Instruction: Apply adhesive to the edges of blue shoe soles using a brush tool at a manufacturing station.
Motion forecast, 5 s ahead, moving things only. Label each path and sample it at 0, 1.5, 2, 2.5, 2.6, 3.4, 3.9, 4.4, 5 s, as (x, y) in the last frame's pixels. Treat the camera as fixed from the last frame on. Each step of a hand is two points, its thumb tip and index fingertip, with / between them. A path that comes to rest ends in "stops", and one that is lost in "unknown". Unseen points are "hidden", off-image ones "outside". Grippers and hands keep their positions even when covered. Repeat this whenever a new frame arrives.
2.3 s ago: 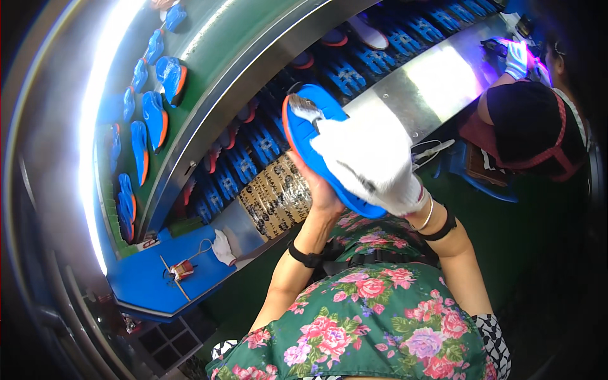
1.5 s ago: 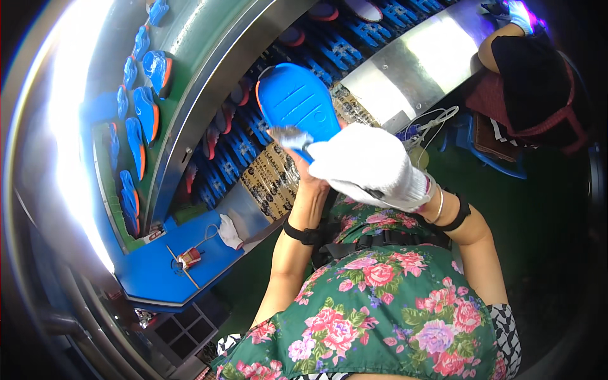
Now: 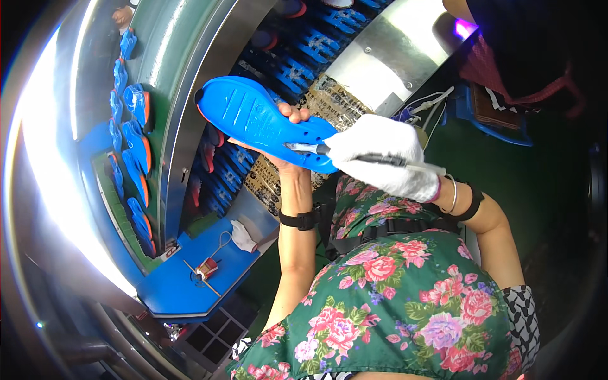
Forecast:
left hand: (230, 148)/(280, 109) (298, 112)/(330, 101) (300, 133)/(330, 117) (302, 128)/(338, 102) (306, 131)/(337, 105) (294, 127)/(324, 95) (271, 124)/(312, 83) (260, 122)/(307, 77) (263, 108)/(321, 74)
right hand: (345, 171)/(338, 159) (372, 130)/(366, 119) (372, 139)/(368, 130) (371, 134)/(361, 115) (371, 131)/(357, 113) (349, 142)/(338, 130) (350, 139)/(348, 128) (355, 176)/(345, 169) (367, 169)/(359, 165)

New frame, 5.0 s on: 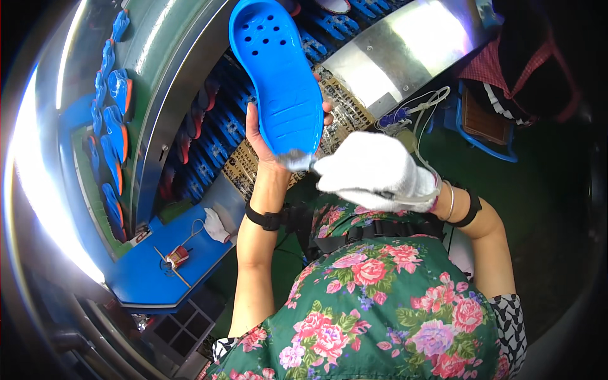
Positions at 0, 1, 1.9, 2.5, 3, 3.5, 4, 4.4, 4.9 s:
blue shoe sole with orange rim: hidden hidden hidden hidden hidden hidden outside (300, 97) (334, 116)
left hand: (239, 105)/(305, 73) (249, 77)/(318, 64) (140, 51)/(193, 0) (162, 47)/outside unknown
right hand: (340, 182)/(330, 178) (345, 158)/(344, 150) (392, 82)/(389, 73) (361, 101)/(355, 93) (381, 87)/(378, 81) (395, 87)/(391, 79) (384, 99)/(379, 91) (403, 91)/(401, 88) (361, 125)/(358, 112)

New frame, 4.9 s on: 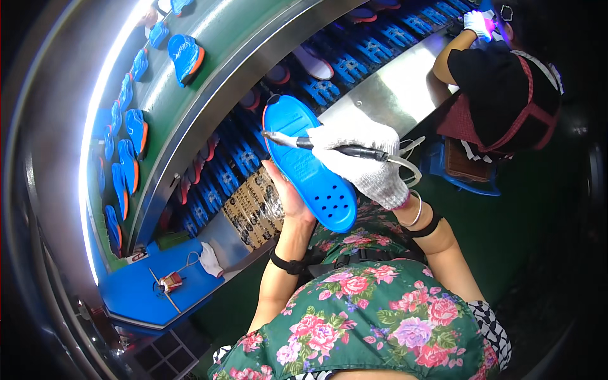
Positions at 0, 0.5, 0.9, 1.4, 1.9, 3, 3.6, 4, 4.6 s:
blue shoe sole with orange rim: (309, 163) (307, 160) (294, 152) (289, 157) (277, 147) (278, 139) (320, 151) (324, 153) (332, 154)
left hand: (262, 162)/(296, 134) (269, 167)/(305, 142) (259, 163)/(293, 138) (247, 165)/(280, 142) (241, 157)/(303, 139) (235, 141)/(290, 116) (270, 129)/(329, 134) (285, 126)/(334, 137) (328, 157)/(339, 154)

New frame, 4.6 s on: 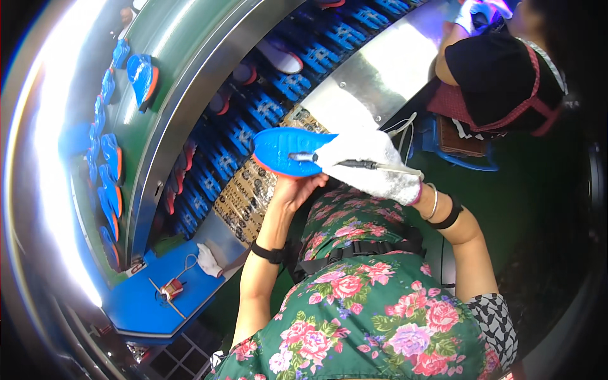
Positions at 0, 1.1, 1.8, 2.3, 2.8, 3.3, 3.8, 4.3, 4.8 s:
blue shoe sole with orange rim: (304, 152) (305, 150) (279, 148) (265, 130) (254, 122) (252, 105) (276, 104) (273, 103) (294, 113)
left hand: (300, 156)/(313, 150) (288, 166)/(318, 143) (264, 160)/(308, 132) (248, 149)/(300, 117) (225, 137)/(287, 105) (223, 123)/(282, 98) (237, 114)/(296, 100) (232, 118)/(295, 101) (261, 122)/(314, 112)
right hand: (334, 168)/(328, 161) (323, 158)/(310, 145) (326, 179)/(318, 169) (318, 197)/(306, 188) (313, 178)/(305, 167) (300, 199)/(288, 193) (306, 207)/(292, 202) (307, 191)/(303, 186) (333, 88)/(324, 74)

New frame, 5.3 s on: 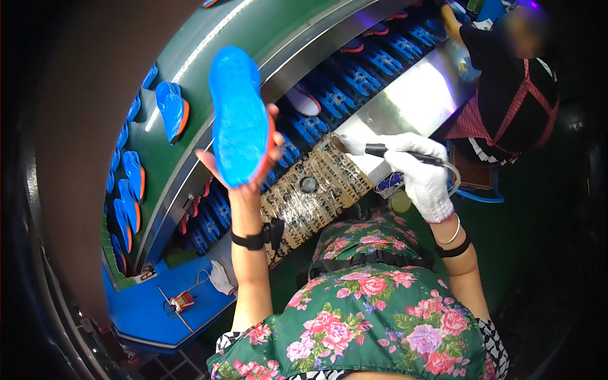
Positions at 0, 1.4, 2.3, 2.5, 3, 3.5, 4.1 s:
blue shoe sole with orange rim: (238, 117) (180, 78) stops
blue shoe sole with orange rim: hidden outside (289, 190) (306, 195) (294, 182) (307, 170) (290, 155)
left hand: (190, 158)/(251, 100) outside (288, 204)/(293, 172) (264, 196)/(306, 172) (249, 189)/(284, 151) (263, 174)/(299, 143) (255, 166)/(286, 141)
right hand: (391, 161)/(389, 152) (367, 189)/(364, 181) (363, 168)/(358, 161) (328, 193)/(326, 181) (307, 188)/(294, 175) (326, 179)/(315, 161) (329, 185)/(319, 173)

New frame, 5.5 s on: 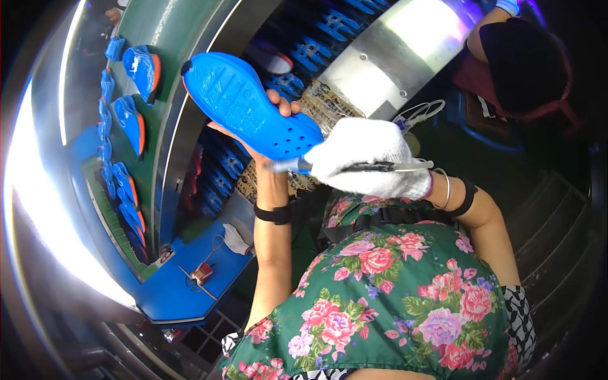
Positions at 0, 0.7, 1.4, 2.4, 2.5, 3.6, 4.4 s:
blue shoe sole with orange rim: (249, 107) (299, 106) (322, 112) (324, 99) (323, 100) (283, 83) (292, 75)
left hand: (208, 134)/(253, 82) (237, 96)/(314, 84) (303, 107)/(323, 91) (301, 117)/(331, 92) (302, 117)/(332, 93) (264, 103)/(314, 63) (253, 98)/(318, 58)
right hand: (329, 178)/(324, 172) (343, 203)/(328, 195) (358, 114)/(353, 106) (354, 102)/(328, 81) (350, 99)/(324, 79) (356, 121)/(347, 106) (367, 165)/(356, 160)

